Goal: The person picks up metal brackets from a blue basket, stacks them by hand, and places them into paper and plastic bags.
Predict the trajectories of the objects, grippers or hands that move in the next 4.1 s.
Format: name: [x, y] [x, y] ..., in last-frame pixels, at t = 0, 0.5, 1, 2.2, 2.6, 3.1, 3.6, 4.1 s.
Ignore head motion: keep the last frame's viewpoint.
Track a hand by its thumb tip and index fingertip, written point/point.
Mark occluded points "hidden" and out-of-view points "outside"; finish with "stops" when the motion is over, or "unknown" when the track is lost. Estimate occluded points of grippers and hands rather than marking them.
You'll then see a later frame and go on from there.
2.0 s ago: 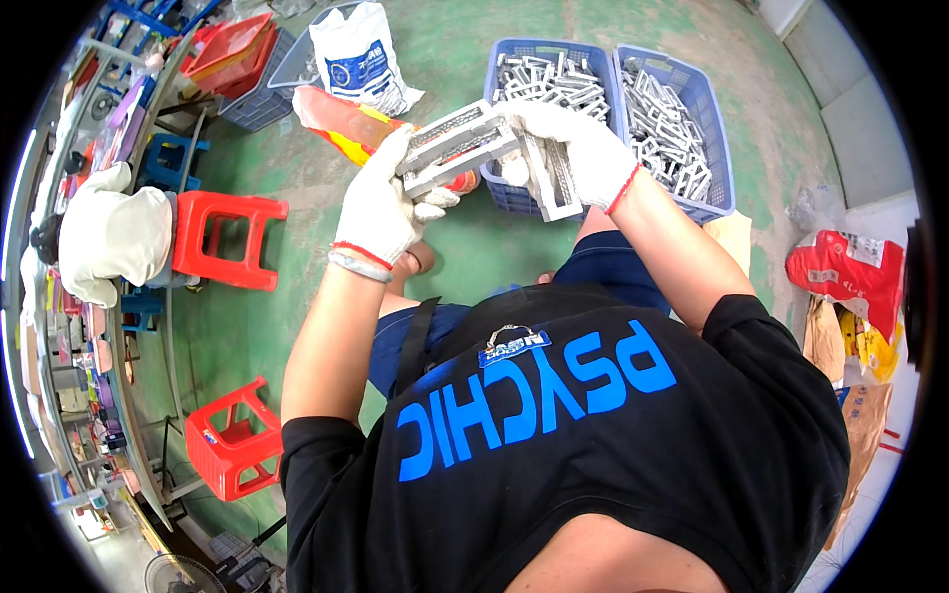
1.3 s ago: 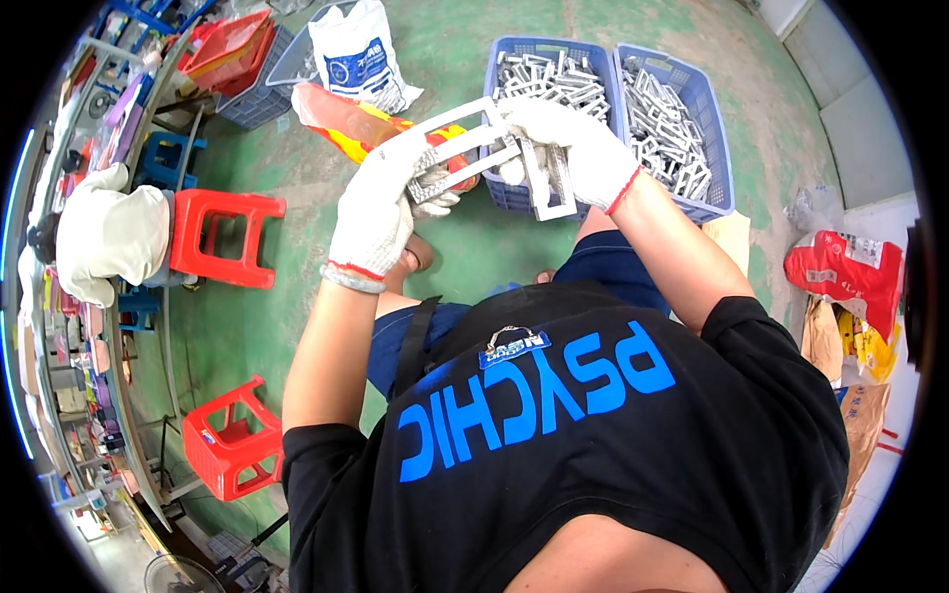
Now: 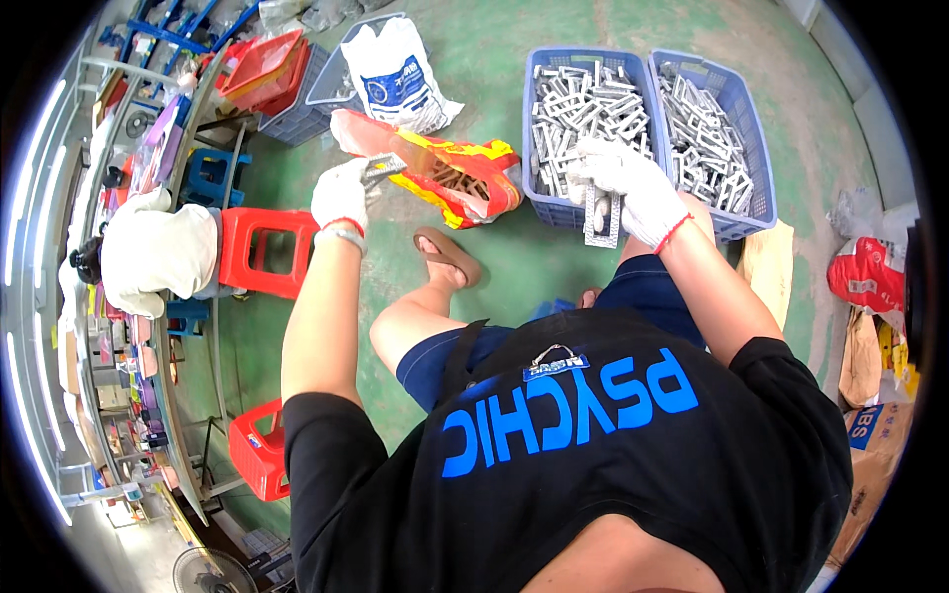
rectangular metal bracket: [602, 208] [582, 192] [545, 170] [518, 177] [513, 186] [490, 190] [391, 167] hidden
left hand: [366, 165]/[371, 165] [428, 129]/[429, 131] [538, 211]/[536, 203] [488, 205]/[475, 181] [485, 199]/[480, 193] [447, 189]/[462, 199] [368, 157]/[378, 166] [416, 154]/[417, 159]
right hand: [593, 165]/[579, 147] [597, 142]/[578, 136] [574, 143]/[536, 114] [553, 177]/[522, 155] [539, 185]/[514, 179] [537, 150]/[523, 183] [574, 127]/[563, 152] [629, 180]/[636, 167]

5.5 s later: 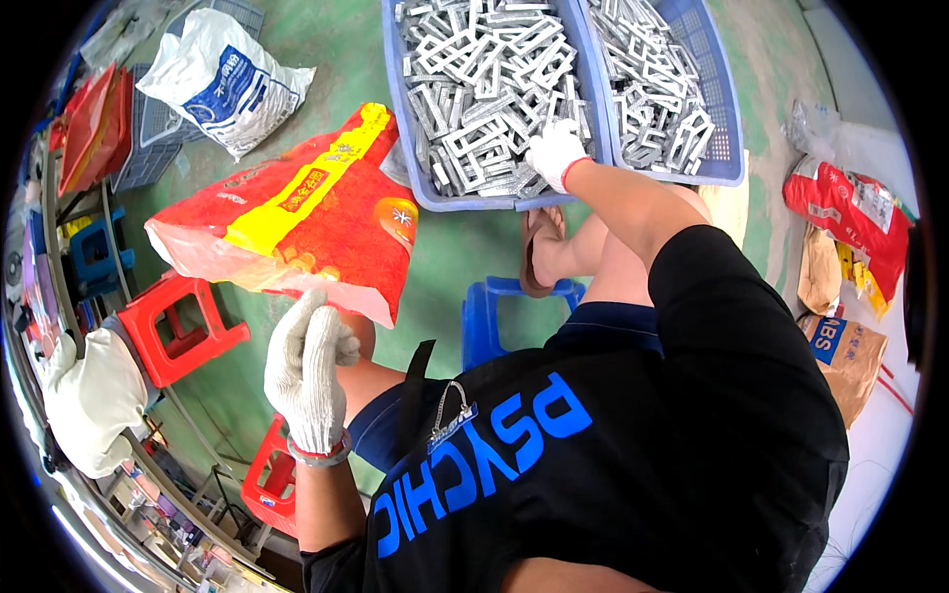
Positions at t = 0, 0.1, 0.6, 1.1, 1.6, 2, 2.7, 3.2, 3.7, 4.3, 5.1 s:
rectangular metal bracket: hidden hidden hidden [439, 265] [427, 334] [436, 385] [457, 415] [453, 428] [449, 448] [391, 427] [347, 429]
rectangular metal bracket: hidden hidden hidden [429, 190] [443, 261] [450, 326] [491, 360] [501, 368] [505, 384] [452, 423] [459, 390]
rectangular metal bracket: hidden hidden hidden [450, 180] [492, 241] [526, 311] [590, 356] [581, 364] [570, 381] [502, 411] [493, 370]
left hand: [322, 320]/[316, 296] [323, 320]/[318, 296] [347, 313]/[341, 290] [491, 310]/[460, 228] [450, 367]/[406, 325] [429, 414]/[353, 392] [450, 454]/[427, 419] [424, 448]/[387, 455] [401, 462]/[389, 495] [335, 440]/[321, 394] [285, 448]/[256, 372]
right hand: [544, 160]/[542, 154] [542, 162]/[540, 159] [552, 176]/[548, 147] [448, 265]/[432, 245] [453, 309]/[435, 272] [473, 360]/[459, 338] [501, 401]/[488, 355] [503, 411]/[491, 359] [496, 428]/[481, 373] [478, 457]/[460, 421] [476, 417]/[453, 375]

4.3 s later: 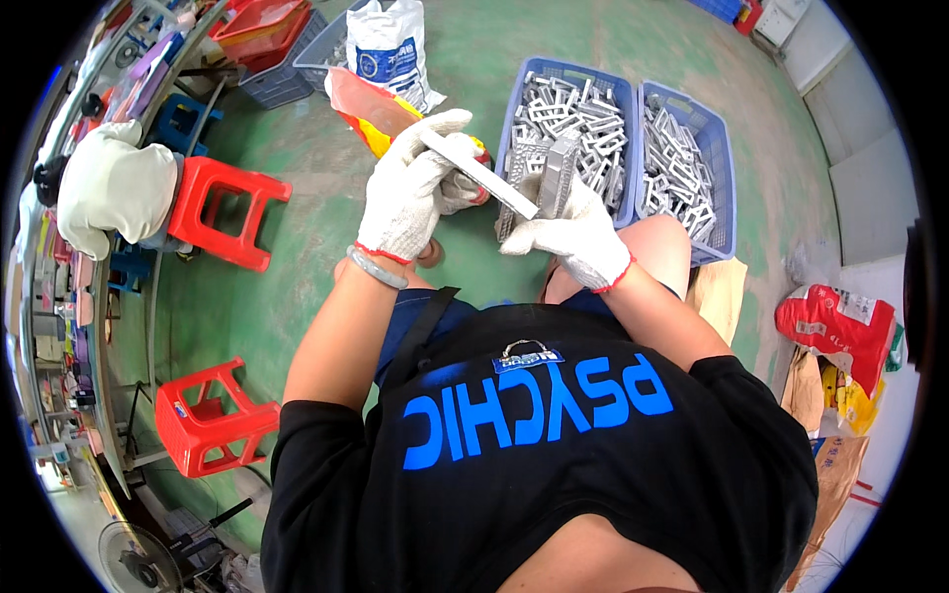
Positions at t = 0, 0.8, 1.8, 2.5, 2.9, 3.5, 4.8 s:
rectangular metal bracket: [479, 172] [451, 157] [414, 196] [431, 204] [443, 194] [491, 162] [492, 149]
rectangular metal bracket: [520, 185] [517, 206] [528, 195] [530, 200] [556, 193] [555, 217] [554, 217]
rectangular metal bracket: [559, 175] [549, 188] [557, 177] [558, 183] [598, 171] [599, 185] [603, 186]
left hand: [452, 141]/[462, 121] [427, 116]/[445, 86] [434, 138]/[473, 119] [451, 140]/[493, 121] [454, 136]/[500, 112] [490, 107]/[510, 75] [502, 102]/[512, 80]
right hand: [518, 244]/[519, 203] [519, 234]/[514, 202] [527, 221]/[525, 199] [532, 221]/[527, 203] [579, 216]/[540, 195] [576, 253]/[527, 201] [576, 273]/[527, 199]

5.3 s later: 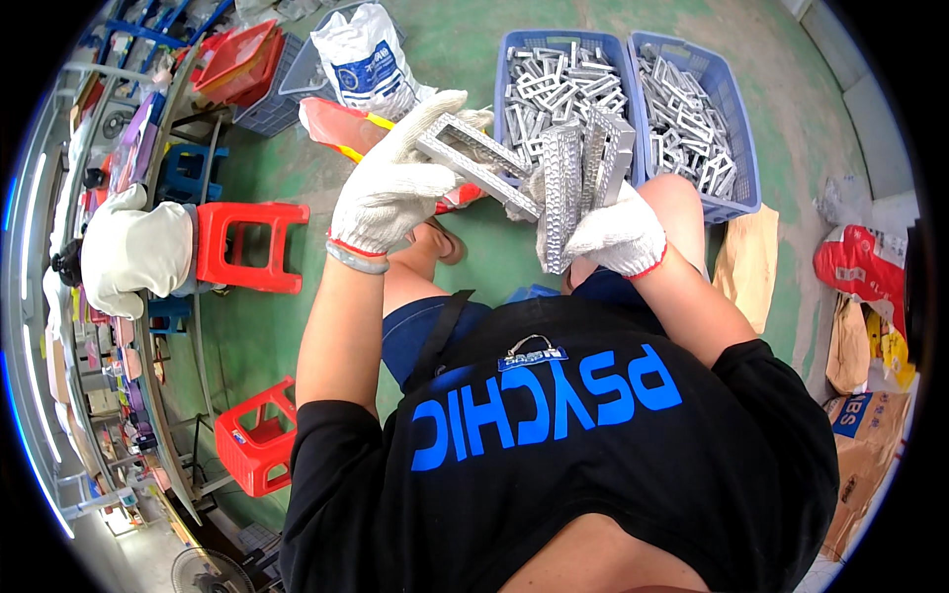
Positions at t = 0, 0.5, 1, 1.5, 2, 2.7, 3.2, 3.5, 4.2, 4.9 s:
rectangular metal bracket: [479, 166] [495, 162] [530, 163] [533, 163] [662, 160] [744, 166] [663, 281] [682, 273] hidden hidden
rectangular metal bracket: [559, 199] [576, 181] [600, 154] [607, 160] [695, 218] [671, 195] [614, 178] [603, 188] [590, 154] [504, 183]
rectangular metal bracket: [608, 159] [625, 148] [644, 126] [655, 141] [743, 161] [783, 202] [612, 128] [594, 137] [498, 165] [438, 194]
left hand: [451, 180]/[462, 100] [479, 192]/[473, 99] [502, 203]/[499, 119] [496, 194]/[498, 115] [665, 176]/[661, 118] [688, 224]/[684, 207] [634, 171]/[630, 160] [626, 183]/[621, 165] [516, 159]/[541, 155] [418, 169]/[488, 177]
right hand: [576, 238]/[531, 169] [583, 224]/[557, 155] [616, 194]/[585, 122] [613, 208]/[590, 133] [714, 205]/[698, 172] [748, 209]/[747, 195] [659, 306]/[665, 293] [668, 299]/[679, 286] [606, 217]/[576, 183] [527, 138]/[492, 196]

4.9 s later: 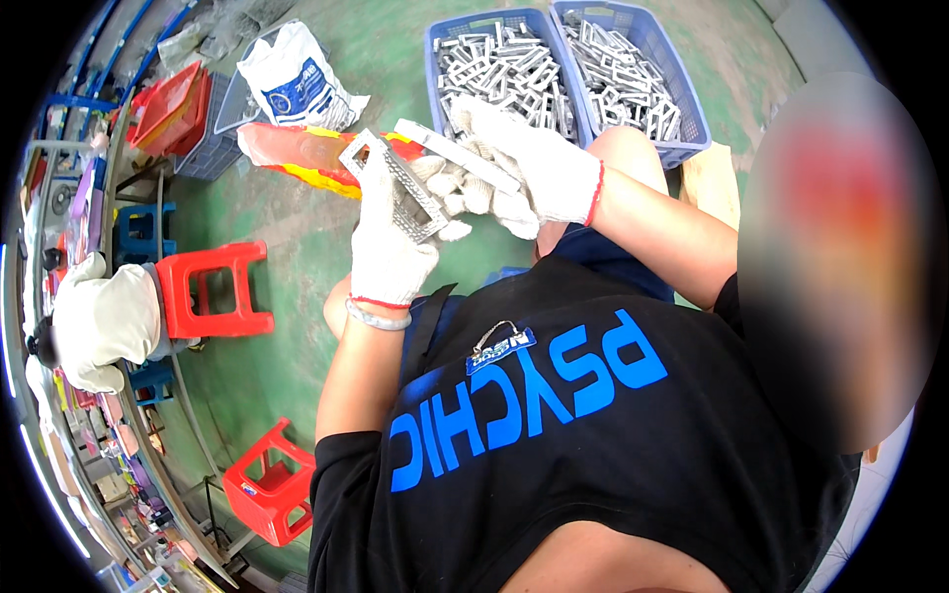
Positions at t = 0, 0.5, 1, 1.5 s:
rectangular metal bracket: [458, 157] [668, 126] hidden hidden
rectangular metal bracket: [393, 185] [409, 182] [447, 157] [441, 170]
left hand: [368, 162]/[440, 159] [389, 155]/[440, 159] [431, 133]/[493, 162] [413, 133]/[498, 145]
right hand: [473, 108]/[449, 174] [674, 130]/[655, 138] [638, 246]/[641, 250] [642, 215]/[653, 210]

